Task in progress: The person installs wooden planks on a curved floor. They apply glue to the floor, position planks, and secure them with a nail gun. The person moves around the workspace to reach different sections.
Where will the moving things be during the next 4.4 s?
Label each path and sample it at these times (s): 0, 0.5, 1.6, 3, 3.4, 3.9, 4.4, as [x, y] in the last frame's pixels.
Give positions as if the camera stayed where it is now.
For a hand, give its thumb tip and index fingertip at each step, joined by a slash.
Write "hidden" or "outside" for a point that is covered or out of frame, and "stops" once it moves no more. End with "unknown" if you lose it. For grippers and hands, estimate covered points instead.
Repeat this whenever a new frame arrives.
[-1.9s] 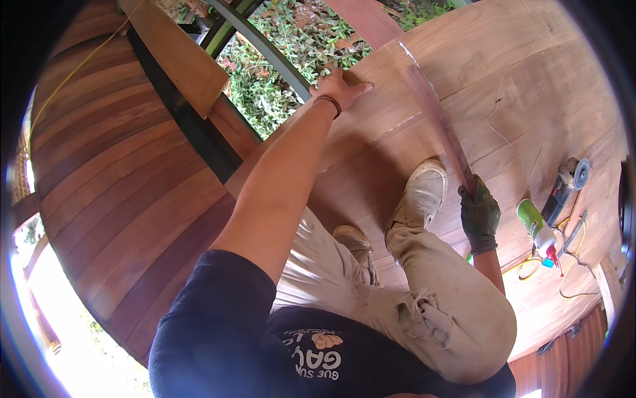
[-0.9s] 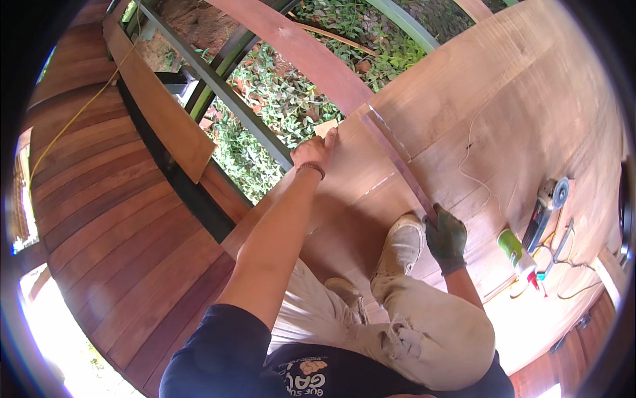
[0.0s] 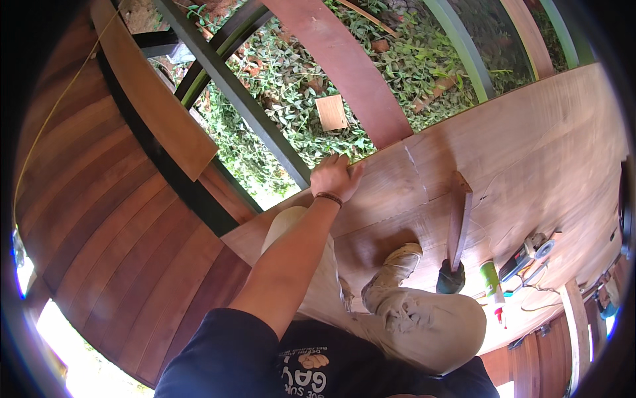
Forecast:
short reddish-brown wooden plank: [459, 221] [455, 218] [456, 206] [457, 238] [457, 238] [457, 238] [463, 223]
left hand: [361, 163]/[347, 167] [362, 158]/[345, 164] [302, 302]/[296, 284] [343, 371]/[339, 360] outside/[334, 385] [308, 396]/[309, 387] [328, 387]/[326, 381]
right hand: [445, 261]/[456, 257] [445, 259]/[452, 252] [446, 250]/[458, 240] [414, 346]/[423, 334] [413, 397]/[429, 385] [420, 370]/[452, 350] [435, 253]/[470, 246]

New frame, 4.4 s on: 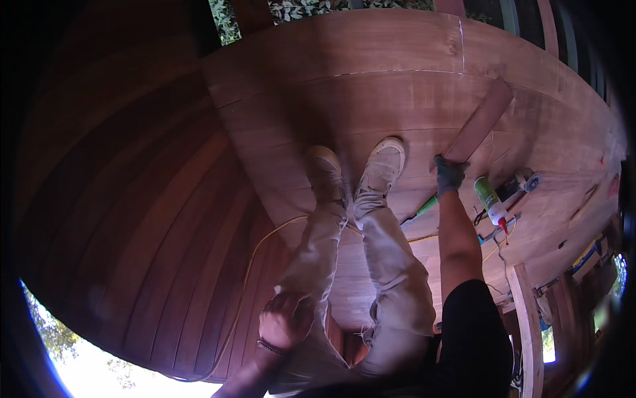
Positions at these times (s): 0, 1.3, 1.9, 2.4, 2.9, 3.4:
short reddish-brown wooden plank: [478, 123] outside [215, 33] [222, 17] [203, 19] outside
right hand: [438, 155]/[468, 163] outside [217, 26]/[229, 20] [217, 13]/[233, 5] [201, 20]/[216, 10] outside

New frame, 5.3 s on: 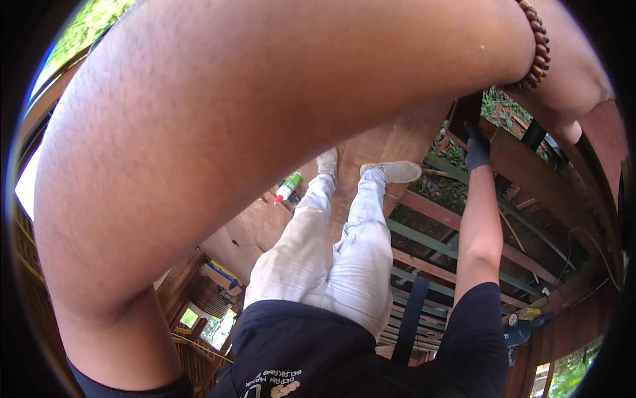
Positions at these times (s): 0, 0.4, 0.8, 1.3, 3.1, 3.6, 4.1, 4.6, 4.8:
short reddish-brown wooden plank: [465, 114] [470, 133] [459, 172] [482, 130] [468, 121] [482, 126] [468, 158] [445, 201] [432, 208]
right hand: [472, 123]/[471, 127] [471, 143]/[471, 145] [460, 188]/[465, 188] [483, 149]/[483, 151] [473, 114]/[472, 117] [483, 116]/[483, 120] [470, 185]/[472, 180] [436, 222]/[450, 216] [422, 221]/[434, 220]

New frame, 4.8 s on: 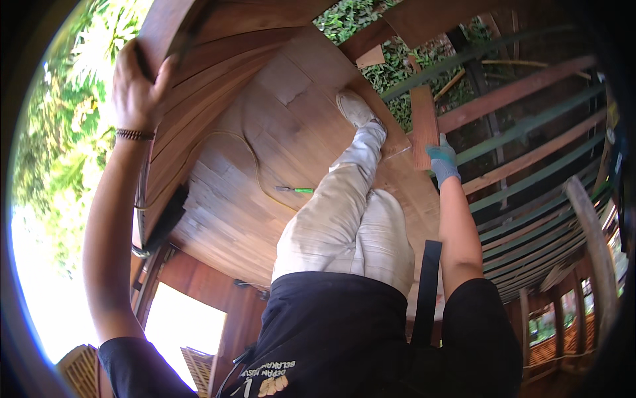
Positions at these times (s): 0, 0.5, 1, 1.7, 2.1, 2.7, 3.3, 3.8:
short reddish-brown wooden plank: [424, 127] [429, 137] [400, 136] [424, 113] [405, 123] [377, 138] [425, 126] [423, 120]
left hand: [171, 53]/[132, 41] [149, 48]/[121, 35] [141, 51]/[115, 42] [114, 65]/[98, 49] [164, 48]/[125, 22] [368, 152]/[362, 146] [347, 81]/[354, 68] [347, 80]/[352, 71]
right hand: [427, 146]/[440, 134] [430, 152]/[445, 144] [404, 149]/[412, 140] [427, 123]/[433, 123] [412, 136]/[419, 131] [358, 171]/[386, 165] [417, 132]/[425, 131] [418, 124]/[416, 125]

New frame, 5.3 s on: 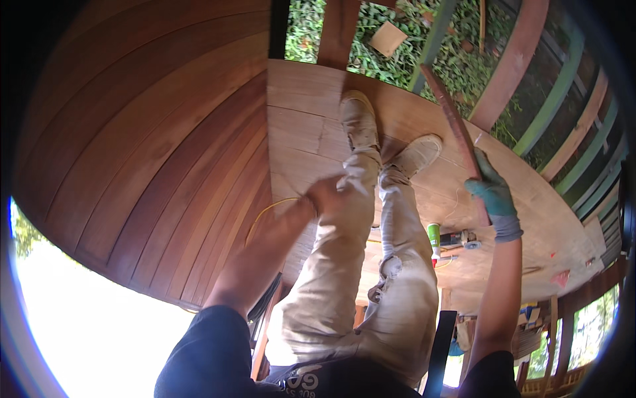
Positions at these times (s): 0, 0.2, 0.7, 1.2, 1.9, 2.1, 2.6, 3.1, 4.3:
short reddish-brown wooden plank: [459, 137] [416, 97] [383, 80] [393, 101] [294, 79] [307, 104] [315, 112] [439, 157] hidden
left hand: [351, 196]/[348, 177] [362, 263]/[363, 245] [358, 252]/[354, 237] [349, 257]/[347, 239] [59, 231]/[61, 201] [63, 244]/[67, 219] [61, 249]/[66, 224] [68, 213]/[66, 188] [70, 192]/[61, 171]
right hand: [469, 179]/[475, 148] [426, 125]/[436, 103] [397, 78]/[404, 85] [404, 111]/[410, 110] [293, 86]/[314, 83] [276, 92]/[295, 93] [267, 95]/[292, 93] [444, 192]/[451, 182] [391, 339]/[393, 336]

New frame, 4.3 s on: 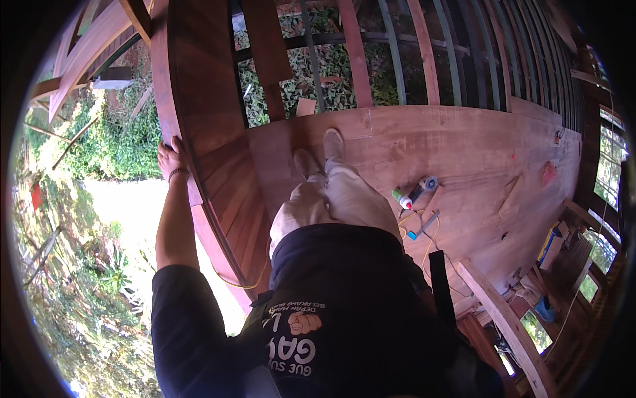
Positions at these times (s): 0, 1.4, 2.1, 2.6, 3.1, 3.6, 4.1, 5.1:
short reddish-brown wooden plank: hidden hidden [408, 203] [396, 214] [400, 214] [392, 220] [406, 210] [380, 224]
left hand: [176, 136]/[159, 140] [285, 126]/[281, 122] [290, 122]/[286, 118] [296, 106]/[291, 103] [280, 117]/[276, 113] [318, 91]/[314, 87] [283, 134]/[277, 132] [301, 106]/[297, 104]
right hand: [403, 248]/[405, 248] [402, 224]/[400, 227] [396, 218]/[394, 224] [386, 224]/[384, 231] [390, 220]/[387, 225] [385, 224]/[382, 229] [396, 221]/[396, 226] [375, 212]/[389, 200]

